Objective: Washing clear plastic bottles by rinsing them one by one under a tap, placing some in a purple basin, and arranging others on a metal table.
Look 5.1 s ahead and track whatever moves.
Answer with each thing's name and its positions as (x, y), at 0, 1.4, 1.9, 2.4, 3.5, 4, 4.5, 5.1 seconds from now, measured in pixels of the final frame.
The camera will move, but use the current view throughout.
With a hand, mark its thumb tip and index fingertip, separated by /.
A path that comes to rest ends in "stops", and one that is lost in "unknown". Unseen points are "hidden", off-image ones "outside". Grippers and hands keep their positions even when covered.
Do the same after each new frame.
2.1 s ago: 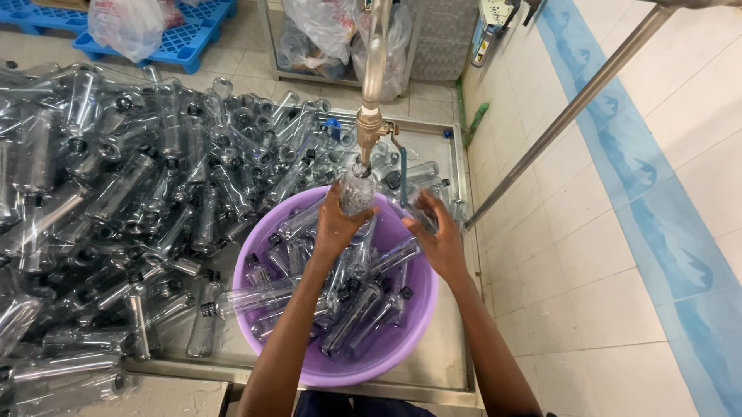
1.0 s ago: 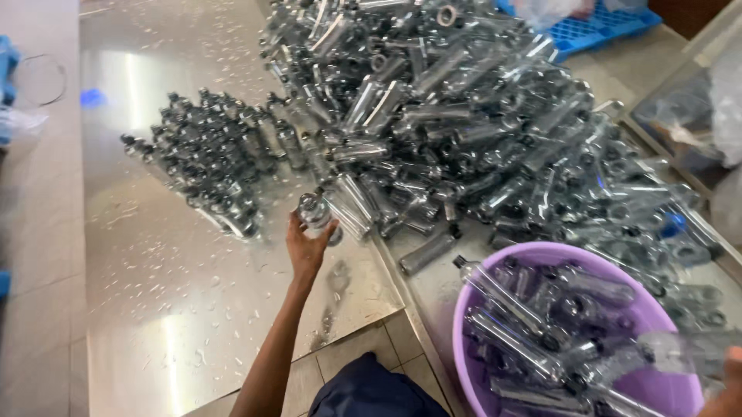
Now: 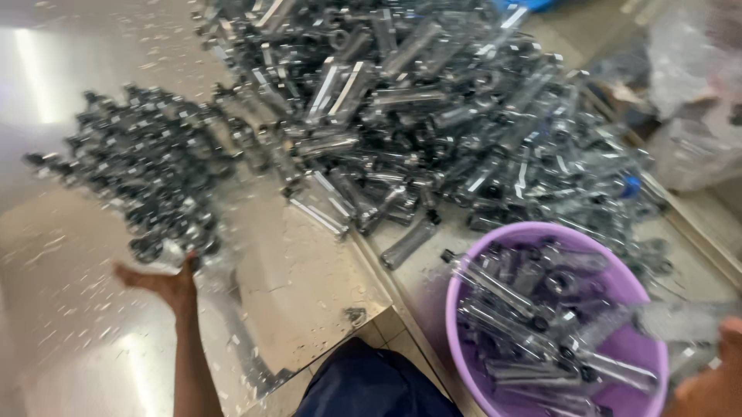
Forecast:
clear plastic bottle with black neck: (686, 321) (707, 295) (702, 293) (695, 294) (480, 207) (227, 275) (184, 274) hidden
clear plastic bottle with black neck: hidden (513, 334) (623, 406) outside (675, 295) hidden hidden (729, 316)
left hand: (195, 251)/(112, 268) (690, 333)/(692, 276) (692, 334)/(672, 264) (678, 333)/(675, 277) (493, 245)/(465, 202) (259, 277)/(221, 271) (210, 272)/(159, 280) (419, 254)/(375, 229)
right hand: (726, 333)/(741, 341) (502, 341)/(520, 349) outside/(661, 415) outside (686, 305)/outside unknown

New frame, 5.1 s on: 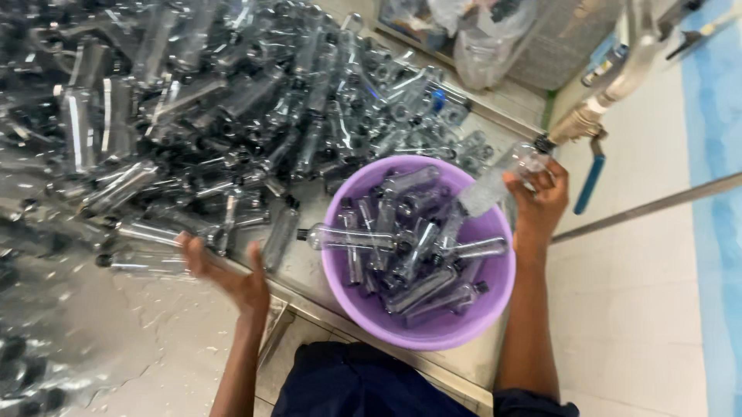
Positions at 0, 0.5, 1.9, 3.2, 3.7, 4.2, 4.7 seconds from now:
clear plastic bottle with black neck: (503, 177) (509, 165) (497, 166) (181, 263) outside outside hidden
clear plastic bottle with black neck: (348, 239) (348, 239) (539, 260) (478, 198) (483, 193) (488, 188) (494, 182)
left hand: (258, 250)/(195, 249) (517, 193)/(505, 149) (509, 197)/(488, 157) (219, 264)/(176, 267) outside outside (311, 234)/(252, 203)
right hand: (502, 179)/(543, 161) (501, 176)/(536, 160) (535, 277)/(533, 253) (485, 192)/(506, 182) unknown

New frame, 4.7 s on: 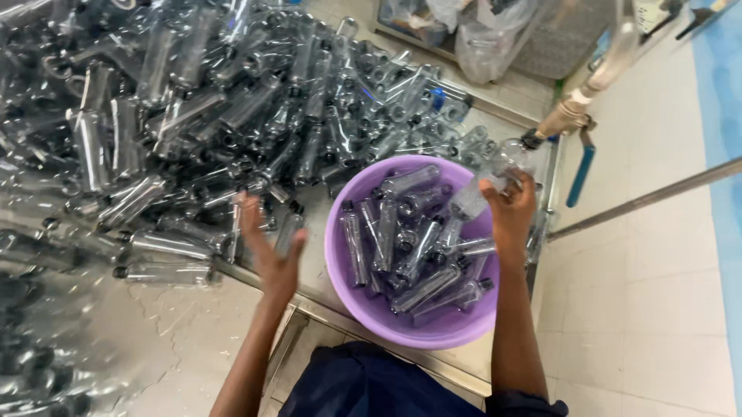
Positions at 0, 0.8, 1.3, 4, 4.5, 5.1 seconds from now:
clear plastic bottle with black neck: (492, 180) (499, 164) (498, 166) outside hidden hidden
clear plastic bottle with black neck: (451, 300) (451, 300) (522, 264) hidden (504, 187) (503, 175)
left hand: (309, 238)/(250, 211) (514, 196)/(492, 163) (505, 196)/(484, 167) outside (227, 297)/(155, 303) (509, 205)/(488, 164)
right hand: (483, 189)/(511, 176) (461, 297)/(491, 267) (545, 261)/(565, 246) unknown

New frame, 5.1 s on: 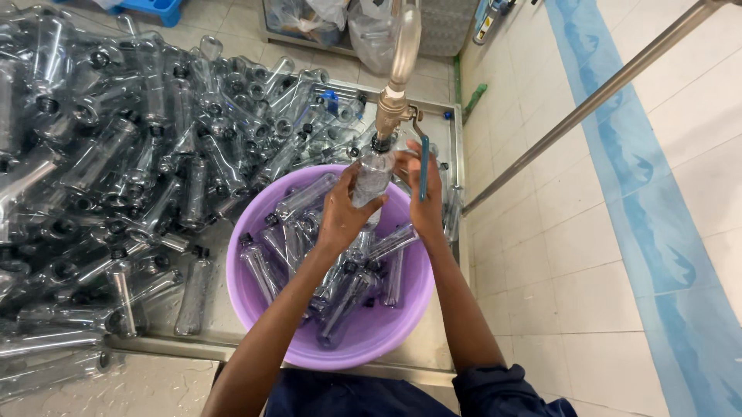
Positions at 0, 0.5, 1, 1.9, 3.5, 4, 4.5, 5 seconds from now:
clear plastic bottle with black neck: (372, 180) (364, 179) (366, 178) (365, 178) outside outside outside hidden
clear plastic bottle with black neck: hidden (362, 249) (436, 223) (428, 181) hidden hidden (419, 174) (404, 179)
left hand: (389, 206)/(361, 169) (386, 203)/(357, 169) (385, 205)/(359, 174) (384, 206)/(357, 174) outside outside outside (135, 311)/(70, 328)
right hand: (403, 170)/(409, 150) (367, 262)/(348, 251) (431, 231)/(451, 194) (421, 202)/(440, 164) unknown

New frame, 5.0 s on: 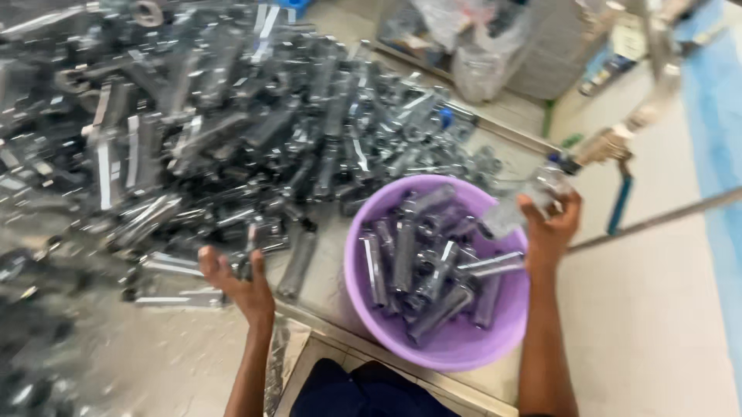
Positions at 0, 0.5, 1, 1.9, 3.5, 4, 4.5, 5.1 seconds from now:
clear plastic bottle with black neck: (525, 202) (521, 181) (506, 183) (500, 194) (16, 344) (24, 353) hidden hidden
clear plastic bottle with black neck: (441, 314) (441, 314) (441, 314) (597, 212) hidden hidden (518, 200) (537, 180)
left hand: (260, 260)/(217, 259) (524, 218)/(512, 171) (518, 217)/(499, 176) (512, 228)/(493, 188) (54, 329)/outside (5, 356)/outside (146, 305)/(132, 301) (531, 217)/(513, 167)
right hand: (522, 202)/(559, 194) (504, 201)/(539, 182) (433, 297)/(468, 277) (547, 227)/(582, 195) unknown

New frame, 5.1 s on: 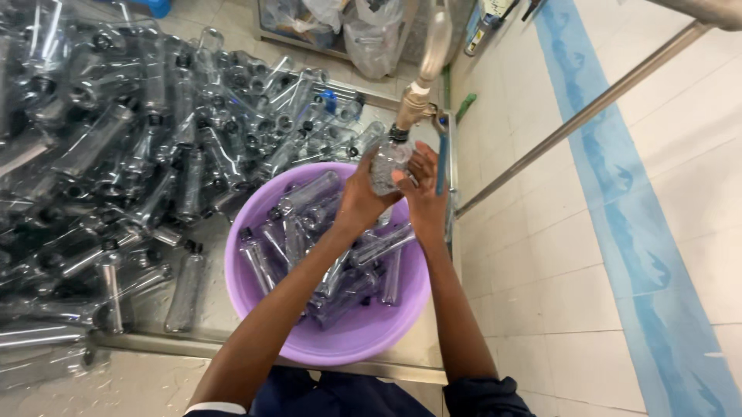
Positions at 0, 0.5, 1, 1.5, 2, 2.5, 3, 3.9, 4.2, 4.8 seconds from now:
clear plastic bottle with black neck: (390, 163) (386, 166) (384, 165) (379, 168) (339, 185) (89, 330) outside hidden hidden hidden
clear plastic bottle with black neck: (384, 244) (399, 240) (450, 199) (439, 182) (406, 179) (392, 191) (407, 198) (401, 182) (391, 177) (384, 170)
left hand: (408, 198)/(383, 150) (404, 196)/(374, 160) (403, 195)/(369, 161) (403, 198)/(374, 167) (362, 216)/(336, 188) (139, 319)/(79, 327) outside (170, 289)/(109, 281) (392, 233)/(362, 169) (401, 206)/(375, 169)
right hand: (397, 181)/(423, 155) (389, 256)/(373, 244) (446, 229)/(466, 200) (437, 209)/(458, 175) (402, 210)/(421, 180) (389, 196)/(408, 171) (408, 179)/(426, 209) (389, 197)/(418, 172) (381, 197)/(408, 176) (381, 258)/(411, 231)

